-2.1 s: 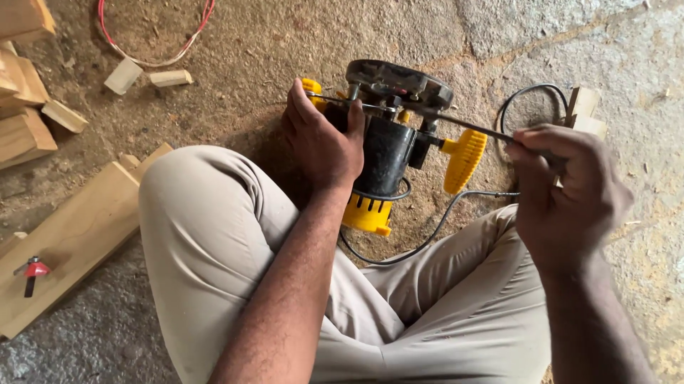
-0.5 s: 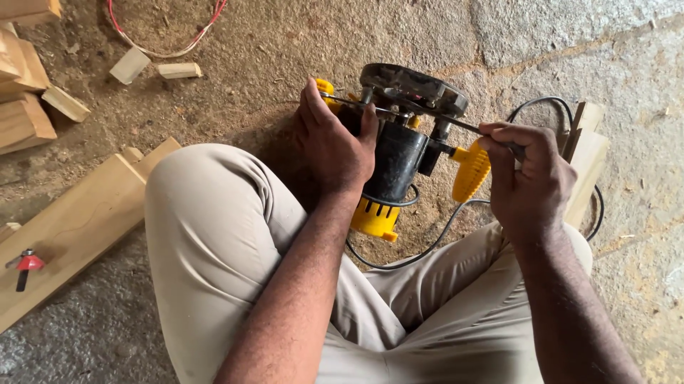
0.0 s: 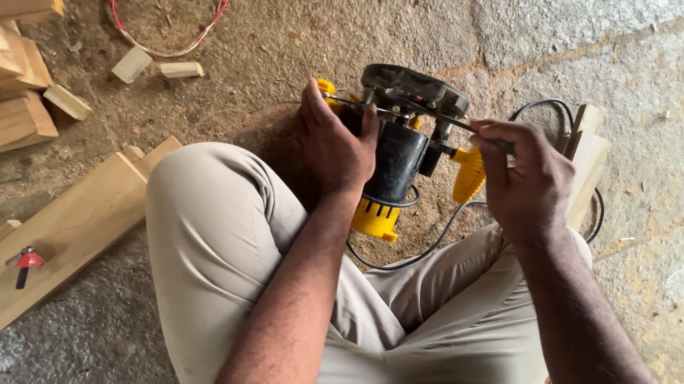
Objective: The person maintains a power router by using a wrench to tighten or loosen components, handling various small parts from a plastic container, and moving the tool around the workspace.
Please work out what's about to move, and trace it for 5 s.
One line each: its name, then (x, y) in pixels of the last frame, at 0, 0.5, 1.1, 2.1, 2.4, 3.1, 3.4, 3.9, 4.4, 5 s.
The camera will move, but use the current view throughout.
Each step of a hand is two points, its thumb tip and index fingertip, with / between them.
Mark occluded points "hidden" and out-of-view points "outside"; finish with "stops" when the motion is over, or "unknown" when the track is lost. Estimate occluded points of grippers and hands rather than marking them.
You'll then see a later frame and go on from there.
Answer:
black and yellow power router: (398, 154) (396, 152) (397, 148) (386, 144) (384, 142) (387, 161) (392, 155) (389, 129) (387, 125) (368, 137)
large dark steel wrench: (457, 123) (458, 118) (442, 103) (447, 90) (433, 87) (454, 179) (459, 179) (442, 106) (437, 91) (442, 62)
small shiny silver wrench: (360, 105) (360, 103) (357, 101) (346, 104) stops
left hand: (371, 106)/(308, 77) (371, 105)/(308, 78) (434, 173)/(353, 97) (453, 164)/(457, 150) (514, 149)/(512, 148) (520, 148)/(505, 158) (523, 153)/(504, 158) (534, 173)/(506, 175) (509, 131)/(476, 156) (510, 148)/(480, 160)
right hand: (481, 132)/(487, 130) (478, 126)/(485, 127) (465, 110)/(463, 94) (474, 103)/(459, 129) (469, 122)/(462, 136) (492, 176)/(488, 192) (469, 177)/(467, 193) (428, 127)/(422, 145) (442, 126)/(429, 147) (391, 149)/(391, 142)

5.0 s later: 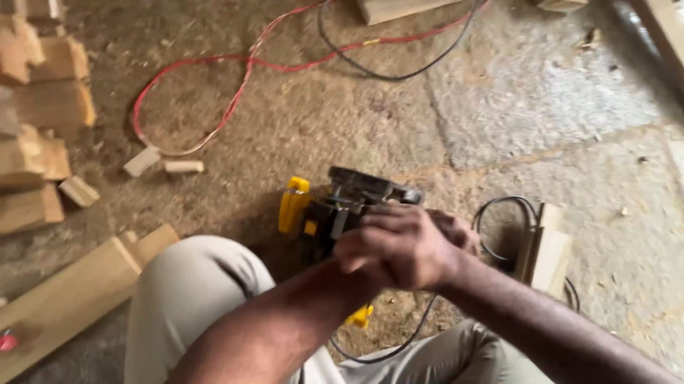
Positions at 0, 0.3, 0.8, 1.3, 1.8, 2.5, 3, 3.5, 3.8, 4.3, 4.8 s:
black and yellow power router: (347, 226) (350, 231) (360, 221) (363, 226) (350, 234) (366, 237) (373, 248) stops
large dark steel wrench: (383, 201) (374, 209) hidden hidden hidden (596, 271) (584, 315) (574, 348) stops
small shiny silver wrench: (326, 199) (326, 199) (326, 199) (326, 199) (326, 199) (326, 199) (338, 199) (343, 195) (442, 299) (564, 339) outside
left hand: (473, 245)/(449, 254) (483, 252)/(464, 258) (472, 254)/(460, 251) (476, 260)/(464, 253) (477, 258)/(465, 252) (443, 258)/(432, 266) (306, 199)/(318, 184) (315, 198)/(317, 197) (403, 339)/(404, 319) outside/(87, 377) outside
right hand: (349, 259)/(351, 251) (349, 242)/(351, 241) (307, 235)/(314, 216) (286, 223)/(295, 208) (369, 267)/(367, 238) (575, 265)/(573, 258) (554, 298)/(558, 291) (418, 327)/(420, 312) (460, 306)/(441, 302) (567, 355)/(574, 346) outside/(505, 372)

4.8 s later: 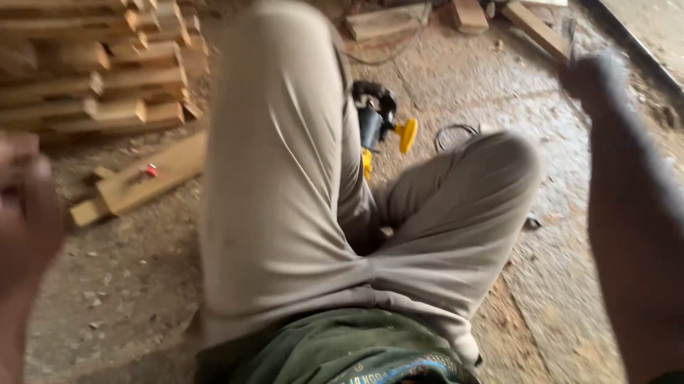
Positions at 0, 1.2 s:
small shiny silver wrench: (572, 45) (419, 110)
left hand: (31, 166)/(39, 156) (319, 106)/(308, 111)
right hand: (463, 219)/(464, 215) (416, 113)/(412, 127)

